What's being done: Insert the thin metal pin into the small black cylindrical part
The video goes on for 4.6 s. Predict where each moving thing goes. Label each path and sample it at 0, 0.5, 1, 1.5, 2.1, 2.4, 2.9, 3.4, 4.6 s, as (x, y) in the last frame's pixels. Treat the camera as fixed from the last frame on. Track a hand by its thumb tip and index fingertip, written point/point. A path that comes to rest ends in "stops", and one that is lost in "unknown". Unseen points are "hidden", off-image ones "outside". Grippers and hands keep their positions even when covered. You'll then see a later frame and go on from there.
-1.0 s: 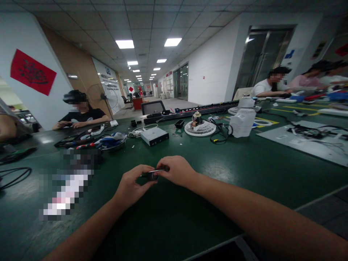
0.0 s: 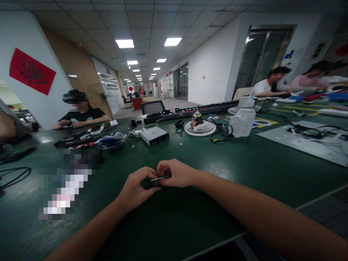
black cylindrical body: (150, 182) (146, 171) (147, 177) (148, 177) (145, 174) stops
thin metal pin tool with dark handle: (163, 177) (164, 164) (166, 167) (166, 168) (164, 166) (167, 164) (168, 154) (164, 160) (166, 169)
small round metal cap: (156, 183) (150, 170) (154, 175) (158, 173) (160, 170) (161, 168) (163, 166) (156, 172) (154, 172)
left hand: (158, 187)/(156, 182) (150, 175)/(148, 168) (152, 180)/(153, 172) (153, 181)/(154, 175) (147, 178)/(151, 171) (148, 177)/(152, 169) (150, 178)/(154, 166) (152, 179)/(155, 167) (150, 178)/(151, 167)
right hand: (160, 185)/(158, 178) (163, 167)/(161, 166) (164, 171)/(161, 171) (165, 172)/(163, 172) (161, 170)/(159, 163) (167, 167)/(165, 165) (163, 160)/(158, 161) (157, 173)/(154, 170) (166, 170)/(160, 171)

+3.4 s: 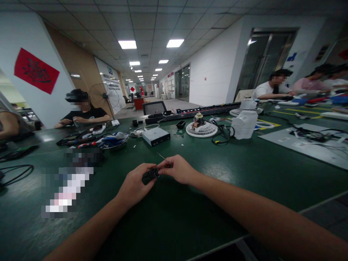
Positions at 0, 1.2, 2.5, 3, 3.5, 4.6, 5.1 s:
thin metal pin tool with dark handle: (166, 160) (167, 169) (168, 171) (168, 172) (168, 175) (163, 168) (168, 167)
small round metal cap: (157, 173) (155, 172) (157, 175) (162, 179) (166, 183) (159, 177) (157, 172)
left hand: (153, 179)/(157, 167) (151, 178)/(152, 168) (152, 181)/(156, 171) (154, 183)/(158, 173) (151, 176)/(152, 167) (156, 183)/(150, 187) (152, 178)/(147, 179)
right hand: (159, 174)/(155, 170) (167, 171)/(162, 172) (168, 173)/(164, 174) (168, 176)/(165, 177) (165, 186)/(167, 179) (157, 178)/(159, 172) (168, 169)/(165, 168)

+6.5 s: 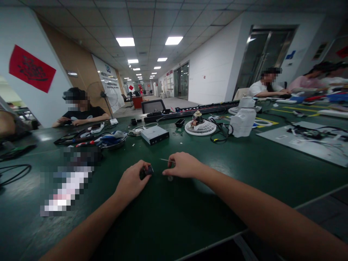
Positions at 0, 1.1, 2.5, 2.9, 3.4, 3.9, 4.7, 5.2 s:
black cylindrical body: (146, 171) (152, 177) (148, 173) (148, 173) (145, 170) (150, 170) (151, 169) (148, 173)
thin metal pin tool with dark handle: (170, 162) (162, 166) (167, 167) (167, 168) (167, 157) (164, 162) (161, 164) (166, 168)
small round metal cap: (170, 178) (157, 176) (155, 172) (157, 173) (161, 175) (155, 169) (155, 168) (154, 173)
left hand: (149, 175)/(149, 170) (157, 183)/(160, 171) (153, 176)/(154, 167) (153, 178)/(155, 170) (149, 173)/(149, 164) (153, 176)/(156, 167) (152, 176)/(153, 166) (152, 177)/(153, 169)
right hand: (164, 175)/(170, 169) (157, 176)/(160, 171) (165, 170)/(163, 170) (165, 172)/(163, 172) (159, 170)/(162, 166) (159, 171)/(157, 167) (158, 166)/(158, 162) (166, 170)/(162, 170)

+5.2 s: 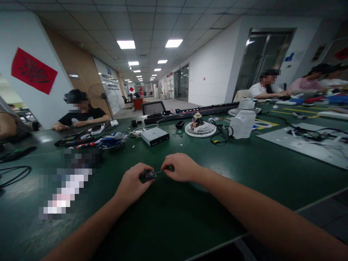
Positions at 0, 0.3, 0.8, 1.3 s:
thin metal pin tool with dark handle: (166, 170) (168, 170) (167, 165) (168, 179)
small round metal cap: (154, 175) (155, 175) (175, 188) (171, 189)
right hand: (166, 172)/(162, 172) (166, 174)/(162, 175) (166, 169)/(166, 169) (171, 192)/(167, 188)

